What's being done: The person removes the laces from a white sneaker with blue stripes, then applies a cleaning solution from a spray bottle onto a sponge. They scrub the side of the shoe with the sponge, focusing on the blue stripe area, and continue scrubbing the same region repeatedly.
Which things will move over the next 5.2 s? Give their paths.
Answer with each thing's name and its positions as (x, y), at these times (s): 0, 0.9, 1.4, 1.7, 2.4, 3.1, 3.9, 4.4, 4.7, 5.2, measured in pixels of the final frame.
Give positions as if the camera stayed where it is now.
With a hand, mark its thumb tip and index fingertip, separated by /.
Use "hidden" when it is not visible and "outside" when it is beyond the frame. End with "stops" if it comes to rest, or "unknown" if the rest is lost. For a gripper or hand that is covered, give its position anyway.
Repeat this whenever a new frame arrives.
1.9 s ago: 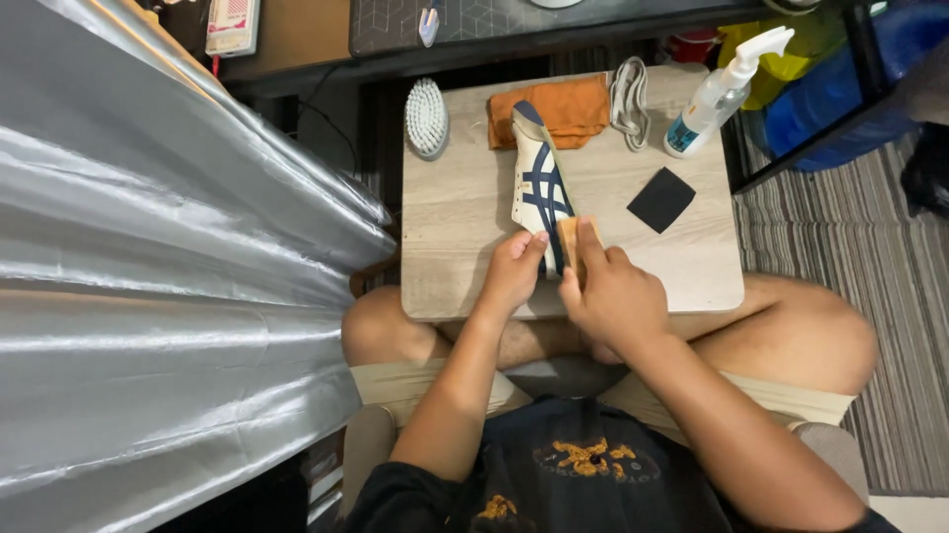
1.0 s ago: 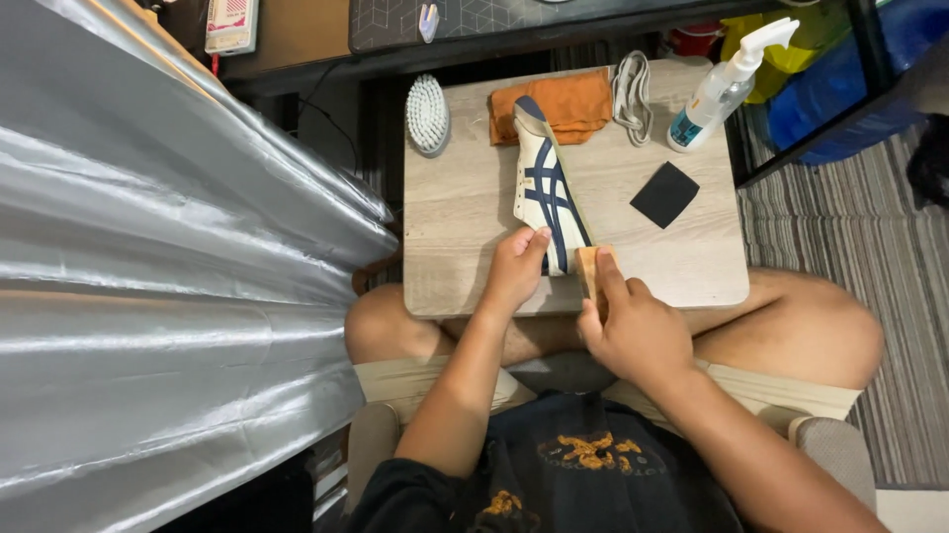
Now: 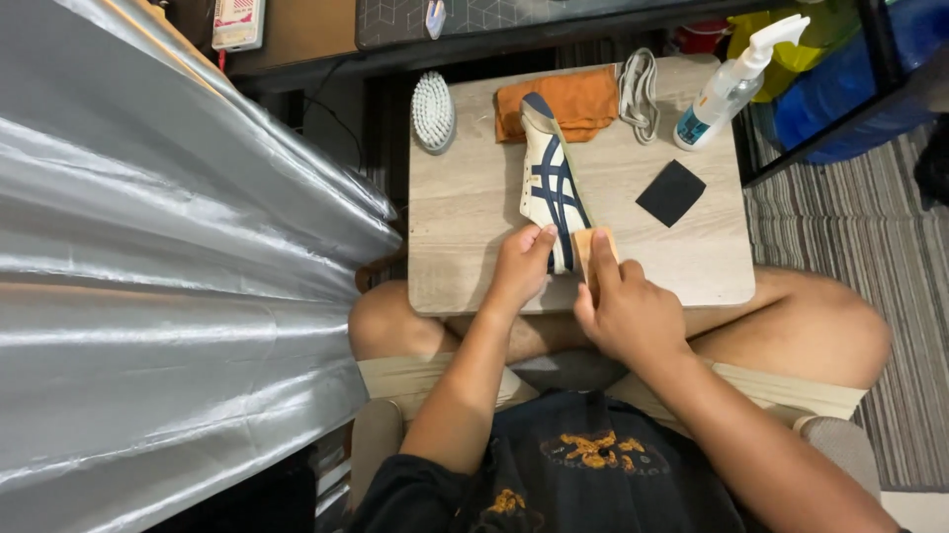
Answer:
wooden shoe brush: (586, 253) (574, 201) (592, 277) (571, 207) (592, 263) (574, 185) (578, 245) (570, 211) (578, 259) (561, 206)
right hand: (582, 292)/(602, 235) (566, 235)/(592, 186) (587, 315)/(610, 259) (563, 241)/(587, 192) (586, 300)/(609, 246) (561, 218)/(588, 171) (574, 281)/(594, 229) (561, 247)/(586, 198) (577, 299)/(594, 242) (558, 237)/(579, 189)

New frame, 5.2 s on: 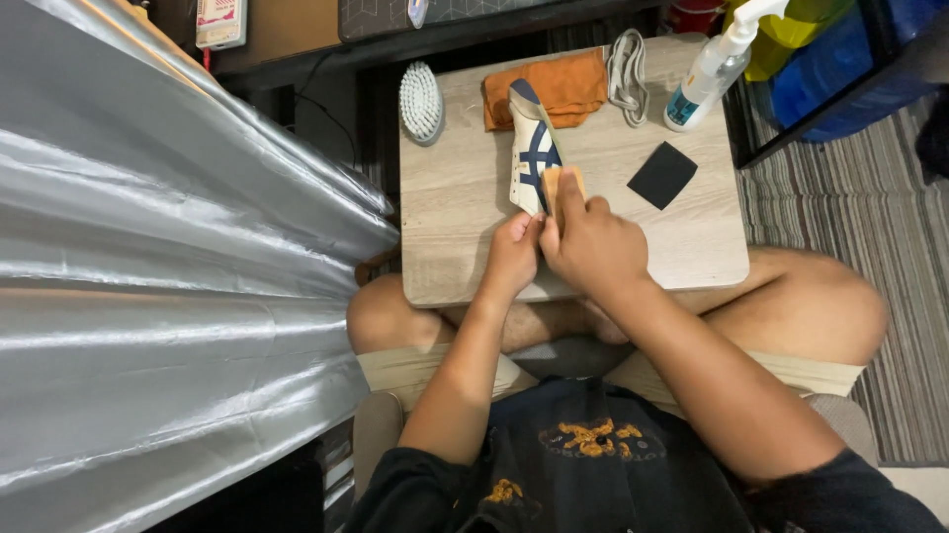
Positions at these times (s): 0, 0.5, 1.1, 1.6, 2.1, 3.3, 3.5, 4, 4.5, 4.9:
wooden shoe brush: (553, 192) (563, 233) (555, 206) (563, 224) (567, 238) (579, 258) (566, 230) (562, 168) (573, 249) (571, 244)
right hand: (550, 224)/(571, 175) (563, 267)/(580, 211) (552, 240)/(571, 189) (561, 260)/(580, 204) (563, 272)/(583, 219) (575, 293)/(598, 237) (562, 262)/(583, 209) (556, 201)/(581, 155) (570, 285)/(589, 229) (567, 277)/(586, 222)

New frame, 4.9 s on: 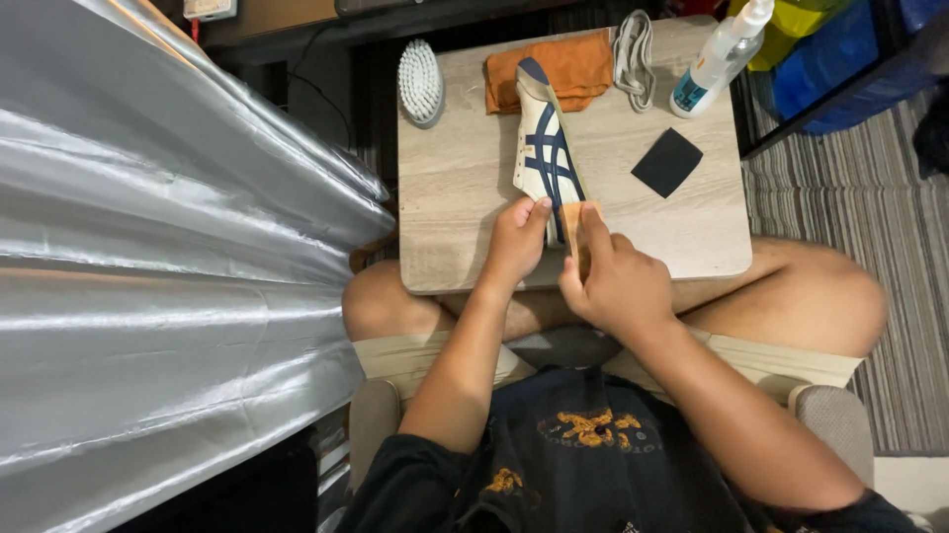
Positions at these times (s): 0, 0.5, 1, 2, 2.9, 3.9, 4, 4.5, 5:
wooden shoe brush: (574, 230) (556, 159) (572, 198) (564, 164) (565, 210) (575, 235) (564, 215) (562, 180) (567, 253)
right hand: (569, 263)/(590, 208) (549, 195)/(574, 142) (566, 231)/(591, 178) (561, 196)/(576, 137) (563, 240)/(572, 178) (573, 259)/(576, 202) (565, 238)/(571, 182) (563, 207)/(567, 148) (569, 273)/(572, 218)

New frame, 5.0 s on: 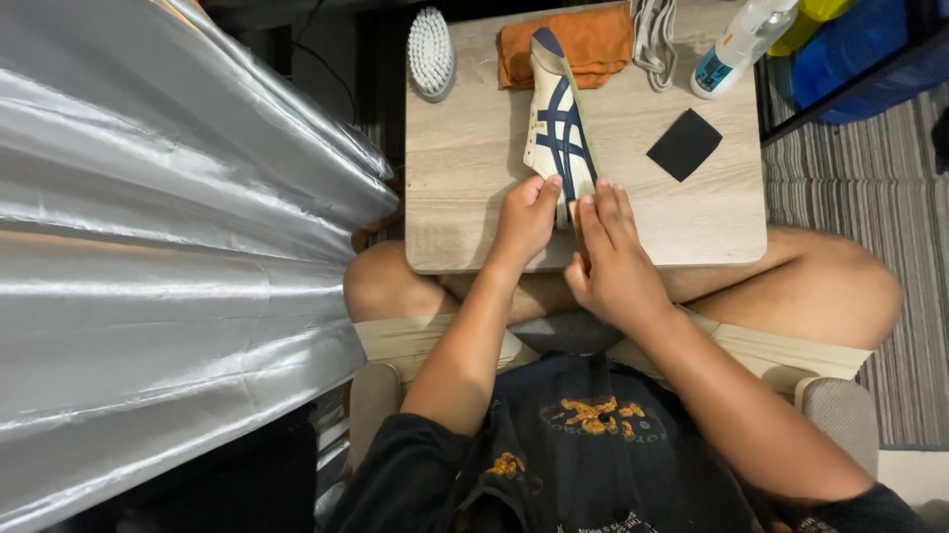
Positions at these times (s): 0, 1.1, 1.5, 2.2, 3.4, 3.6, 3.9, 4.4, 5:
wooden shoe brush: (578, 232) (580, 243) (563, 149) (578, 240) (581, 225) (582, 225) (569, 144) (577, 183) (574, 181)
right hand: (579, 254)/(584, 196) (582, 265)/(586, 211) (561, 176)/(577, 120) (579, 260)/(584, 207) (583, 248)/(590, 191) (581, 249)/(592, 192) (565, 171)/(584, 116) (576, 216)/(588, 151) (567, 212)/(583, 150)

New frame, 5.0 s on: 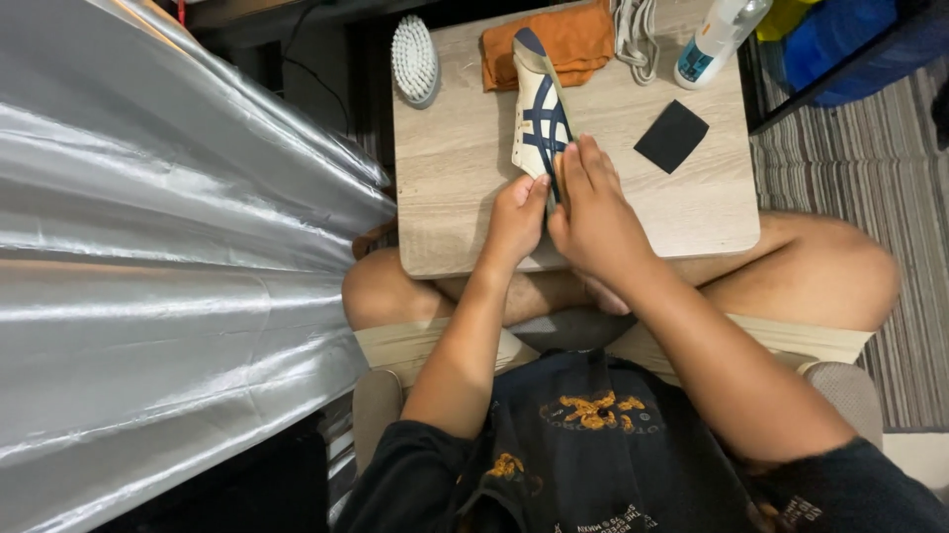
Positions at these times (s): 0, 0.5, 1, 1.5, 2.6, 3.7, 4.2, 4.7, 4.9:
wooden shoe brush: (560, 179) (558, 159) (572, 232) (551, 133) (552, 153) (552, 189) (567, 156) (563, 244) (568, 233)
right hand: (556, 210)/(568, 148) (555, 194)/(569, 129) (572, 258)/(579, 199) (549, 166)/(566, 107) (547, 182)/(564, 120) (553, 219)/(566, 159) (568, 183)/(577, 122) (565, 270)/(570, 223) (565, 255)/(577, 210)

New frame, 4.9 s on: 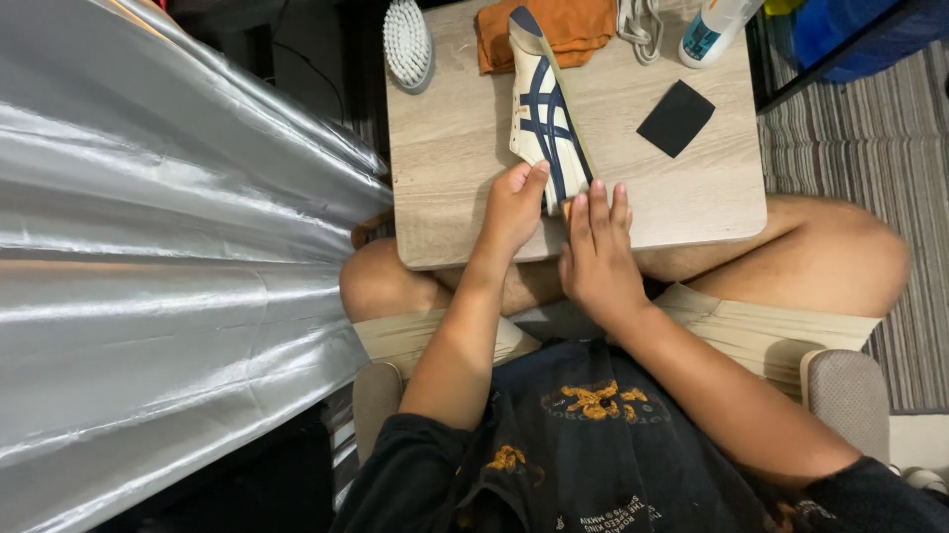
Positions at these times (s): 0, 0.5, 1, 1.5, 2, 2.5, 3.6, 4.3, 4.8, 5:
white sneaker with blue stripes: (544, 111) (529, 110) (529, 118) (535, 131) (542, 129) (527, 126) (540, 131) (541, 129) (542, 128) (531, 125)
wooden shoe brush: (568, 221) (550, 178) (576, 124) (585, 164) (618, 201) (559, 124) (590, 172) (605, 183) (607, 186) (566, 147)
left hand: (546, 160)/(547, 188) (537, 152)/(546, 178) (553, 171)/(562, 165) (564, 167)/(571, 177) stops
right hand: (565, 244)/(577, 197) (550, 202)/(561, 149) (573, 134)/(581, 84) (582, 198)/(582, 140) (612, 228)/(612, 177) (565, 150)/(568, 95) (587, 197)/(591, 145) (601, 212)/(604, 157) (600, 210)/(605, 161) (567, 174)/(571, 122)

